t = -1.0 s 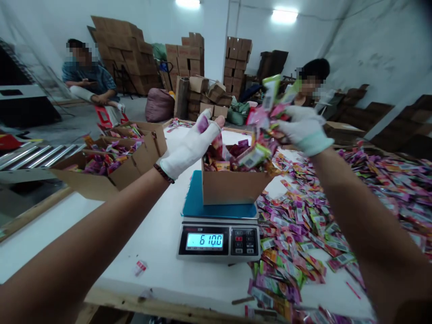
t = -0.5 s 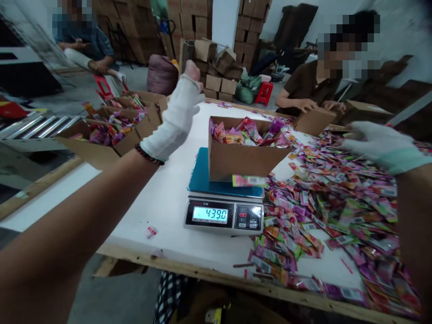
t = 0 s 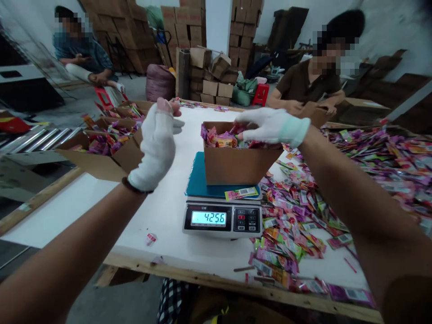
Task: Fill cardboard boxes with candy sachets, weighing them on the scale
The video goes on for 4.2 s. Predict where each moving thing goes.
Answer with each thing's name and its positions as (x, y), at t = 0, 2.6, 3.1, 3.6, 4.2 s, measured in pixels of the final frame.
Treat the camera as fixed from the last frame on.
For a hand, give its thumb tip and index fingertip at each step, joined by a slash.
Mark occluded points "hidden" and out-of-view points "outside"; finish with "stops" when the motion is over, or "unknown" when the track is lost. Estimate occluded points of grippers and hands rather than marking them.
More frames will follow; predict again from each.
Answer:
left hand: (161, 97)/(178, 107) (269, 263)/(272, 255) (264, 273)/(271, 260) (260, 264)/(269, 262) (221, 123)/(216, 133)
right hand: (242, 135)/(234, 123) (211, 124)/(206, 127) unknown

